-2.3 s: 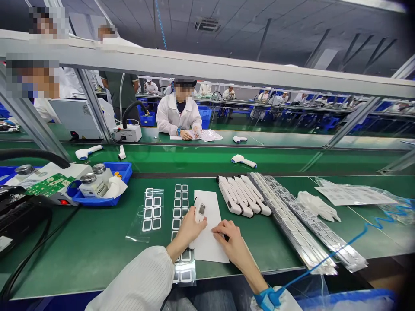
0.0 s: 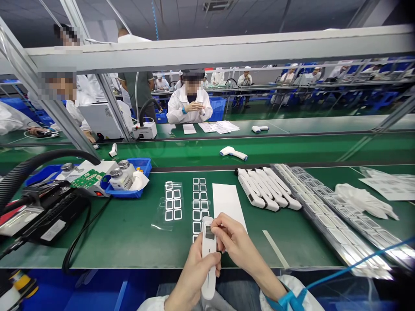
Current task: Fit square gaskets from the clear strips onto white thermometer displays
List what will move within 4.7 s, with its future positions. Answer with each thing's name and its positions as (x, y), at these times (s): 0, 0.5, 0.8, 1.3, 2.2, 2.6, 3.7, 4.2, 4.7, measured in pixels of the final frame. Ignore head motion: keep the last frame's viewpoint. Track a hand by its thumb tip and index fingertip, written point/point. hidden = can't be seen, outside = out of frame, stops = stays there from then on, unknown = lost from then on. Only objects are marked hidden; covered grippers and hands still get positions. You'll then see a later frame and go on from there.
white thermometer: (209, 257) (210, 257) (203, 259) (141, 261) (149, 151) (126, 153) stops
white thermometer: (250, 189) (250, 189) (250, 189) (250, 189) hidden hidden (242, 182) (257, 198) outside
white square gasket: (169, 186) (169, 186) (169, 186) (169, 186) (169, 186) (169, 186) (236, 162) (266, 165) (186, 221)
left hand: (223, 253)/(217, 243) (217, 237)/(216, 238) (213, 237)/(216, 239) (205, 246)/(205, 250) (159, 181)/(162, 177) (164, 182)/(168, 180) (160, 182)/(160, 181) (158, 203)/(161, 201) (91, 297)/(96, 287)
right hand: (213, 224)/(216, 234) (214, 225)/(215, 234) (214, 226)/(212, 227) (201, 238)/(196, 236) (161, 157)/(166, 152) (172, 169)/(174, 171) (240, 178)/(238, 165) (259, 194)/(270, 167) unknown

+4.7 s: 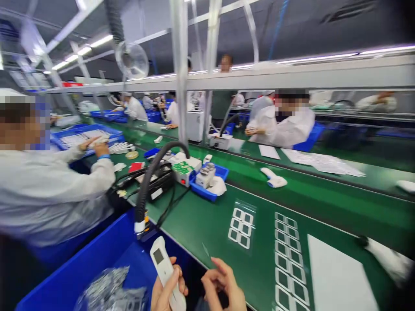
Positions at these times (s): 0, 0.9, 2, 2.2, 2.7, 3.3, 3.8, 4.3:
white thermometer: (167, 274) (129, 282) outside outside outside outside outside outside
white square gasket: (304, 271) (134, 254) outside outside outside outside outside (300, 306)
left hand: (177, 268)/(173, 259) (124, 263)/(139, 265) (203, 299)/outside (215, 302)/outside outside outside outside outside

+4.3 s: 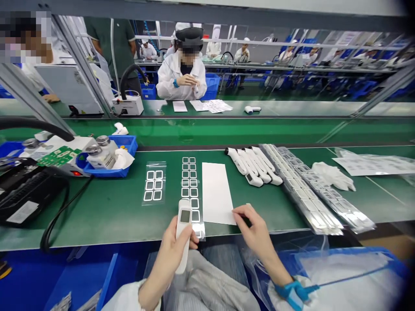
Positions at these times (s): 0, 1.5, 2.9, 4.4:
white thermometer: (184, 235) (218, 205) (203, 240) (140, 199)
white square gasket: (185, 216) (219, 196) (205, 214) (180, 194)
left hand: (195, 222)/(193, 225) (224, 208)/(219, 200) (219, 227)/(211, 220) (164, 186)/(171, 189)
right hand: (233, 213)/(231, 218) (234, 210)/(234, 217) (209, 208)/(211, 217) (185, 194)/(176, 186)

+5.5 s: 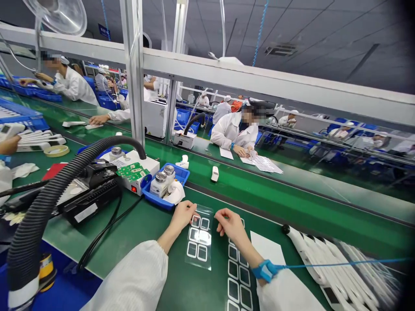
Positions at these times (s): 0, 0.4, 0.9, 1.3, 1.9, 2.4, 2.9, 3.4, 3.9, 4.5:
white thermometer: (305, 255) (305, 255) (305, 255) (313, 251) outside outside outside outside outside outside
white square gasket: (205, 224) (205, 222) (220, 226) (281, 208) (208, 245) outside outside outside outside outside
short clear gasket strip: (199, 237) (200, 233) (197, 231) (197, 231) stops
left hand: (197, 203)/(197, 209) (197, 202)/(196, 208) (199, 203)/(195, 209) (196, 205)/(195, 206) outside outside outside outside outside outside
right hand: (215, 211)/(216, 215) (207, 215)/(209, 219) (226, 224)/(220, 226) (291, 232)/(281, 210) (195, 295)/(206, 243) outside outside outside outside outside

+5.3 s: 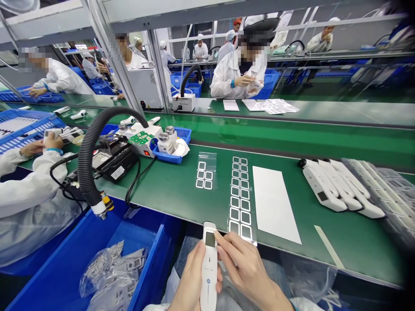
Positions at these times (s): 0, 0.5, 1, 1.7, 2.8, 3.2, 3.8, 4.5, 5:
white thermometer: (209, 266) (219, 274) (228, 272) (232, 218) (282, 121) (257, 114) stops
white thermometer: (320, 186) (320, 186) (320, 186) (320, 186) (320, 186) (320, 186) (320, 186) (321, 177) (262, 192)
white square gasket: (210, 239) (217, 240) (220, 242) (232, 225) hidden hidden hidden hidden hidden
white square gasket: (202, 166) (202, 166) (202, 166) (202, 166) (202, 166) (202, 166) (206, 164) (310, 157) (297, 172)
left hand: (207, 239)/(216, 252) (225, 247)/(225, 258) (229, 246)/(225, 254) (238, 234)/(234, 236) (210, 153)/(208, 161) (206, 155)/(206, 161) (206, 154)/(206, 160) (200, 152)/(198, 150) (214, 208)/(222, 210)
right hand: (222, 246)/(210, 235) (217, 224)/(211, 225) (217, 226)/(213, 228) (238, 226)/(228, 216) (275, 131)/(277, 131) (213, 158)/(212, 163) (210, 164)/(211, 170) (312, 174)/(312, 161) (285, 195)/(288, 181)

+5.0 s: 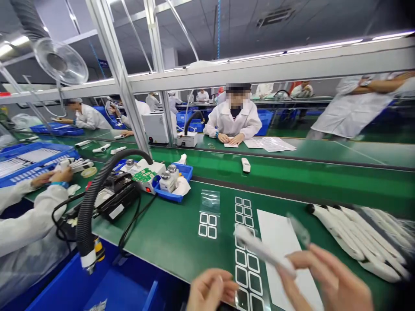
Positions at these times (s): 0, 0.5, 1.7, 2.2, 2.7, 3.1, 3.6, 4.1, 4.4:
white thermometer: (265, 251) outside hidden hidden outside outside outside outside outside
white square gasket: (299, 230) hidden (183, 205) (192, 249) (203, 282) outside outside outside outside
left hand: (213, 269)/(223, 271) (123, 298)/(131, 286) unknown

